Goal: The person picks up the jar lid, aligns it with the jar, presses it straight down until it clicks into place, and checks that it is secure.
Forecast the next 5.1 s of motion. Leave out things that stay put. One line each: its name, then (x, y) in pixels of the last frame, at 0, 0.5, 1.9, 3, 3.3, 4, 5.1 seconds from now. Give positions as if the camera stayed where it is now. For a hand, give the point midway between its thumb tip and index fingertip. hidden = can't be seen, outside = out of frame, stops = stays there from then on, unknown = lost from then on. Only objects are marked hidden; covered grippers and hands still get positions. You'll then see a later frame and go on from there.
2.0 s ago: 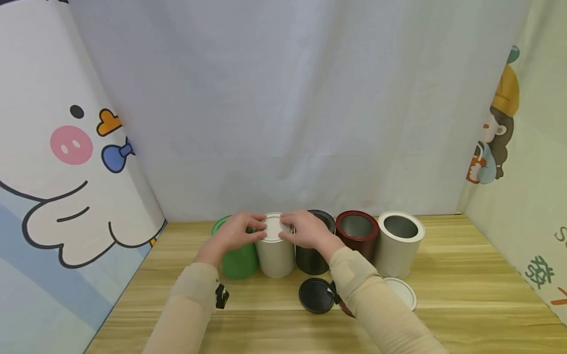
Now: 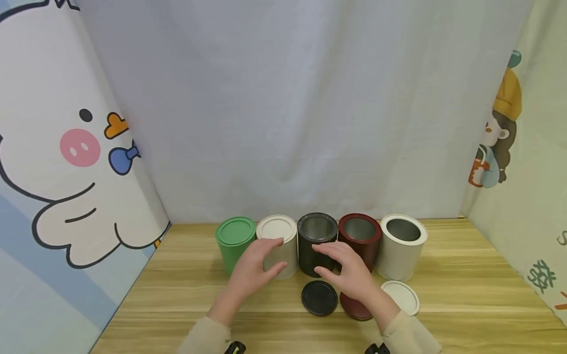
left hand: (282, 248) (292, 262) (306, 286) (307, 292) (307, 292) (305, 292) (305, 282)
right hand: (309, 254) (321, 264) (324, 287) (321, 291) (321, 292) (319, 292) (320, 284)

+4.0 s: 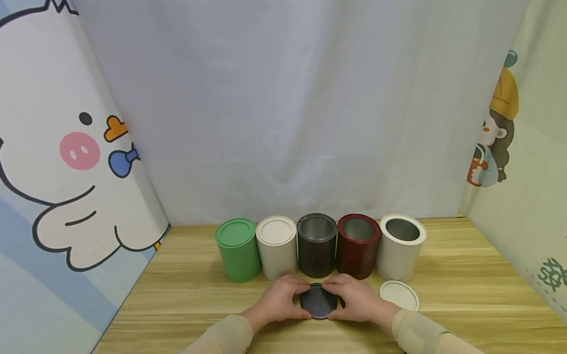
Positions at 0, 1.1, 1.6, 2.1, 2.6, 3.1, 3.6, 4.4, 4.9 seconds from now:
black round jar lid: (318, 301) (319, 292) (319, 280) (320, 265) (320, 257) (317, 239) (317, 225) stops
left hand: (306, 293) (306, 283) (305, 272) (305, 257) (306, 250) (303, 236) (304, 223) stops
right hand: (319, 293) (320, 285) (322, 274) (324, 260) (325, 252) (325, 237) (323, 224) stops

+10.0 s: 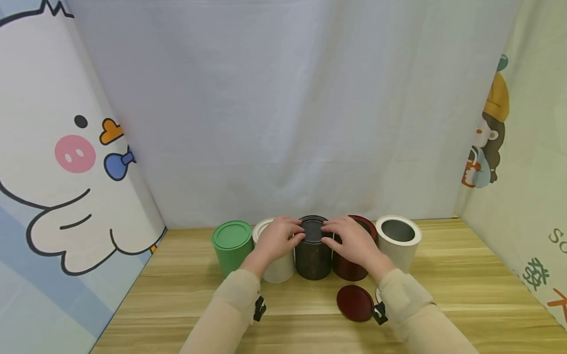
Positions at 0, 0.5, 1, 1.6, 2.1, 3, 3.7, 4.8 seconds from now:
left hand: (301, 231) (307, 234) (322, 246) (338, 270) (343, 293) (342, 293) (340, 295) (338, 296)
right hand: (316, 232) (325, 237) (337, 245) (351, 260) (359, 282) (356, 294) (354, 295) (353, 297)

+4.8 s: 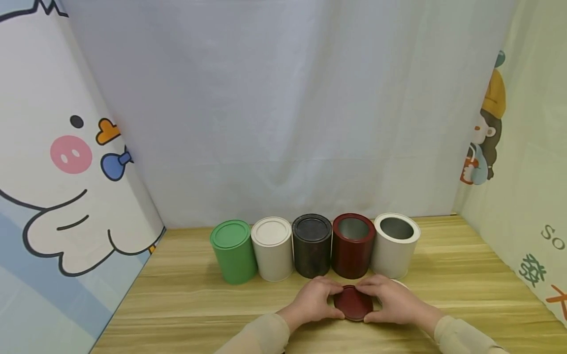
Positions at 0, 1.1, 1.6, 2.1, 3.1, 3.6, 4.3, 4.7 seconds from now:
dark red round jar lid: (353, 303) (357, 285) (359, 270) (360, 258) (357, 230) (356, 224) stops
left hand: (337, 294) (339, 275) (340, 262) (340, 251) (338, 227) stops
right hand: (352, 295) (356, 278) (359, 265) (360, 254) (358, 228) (355, 223) stops

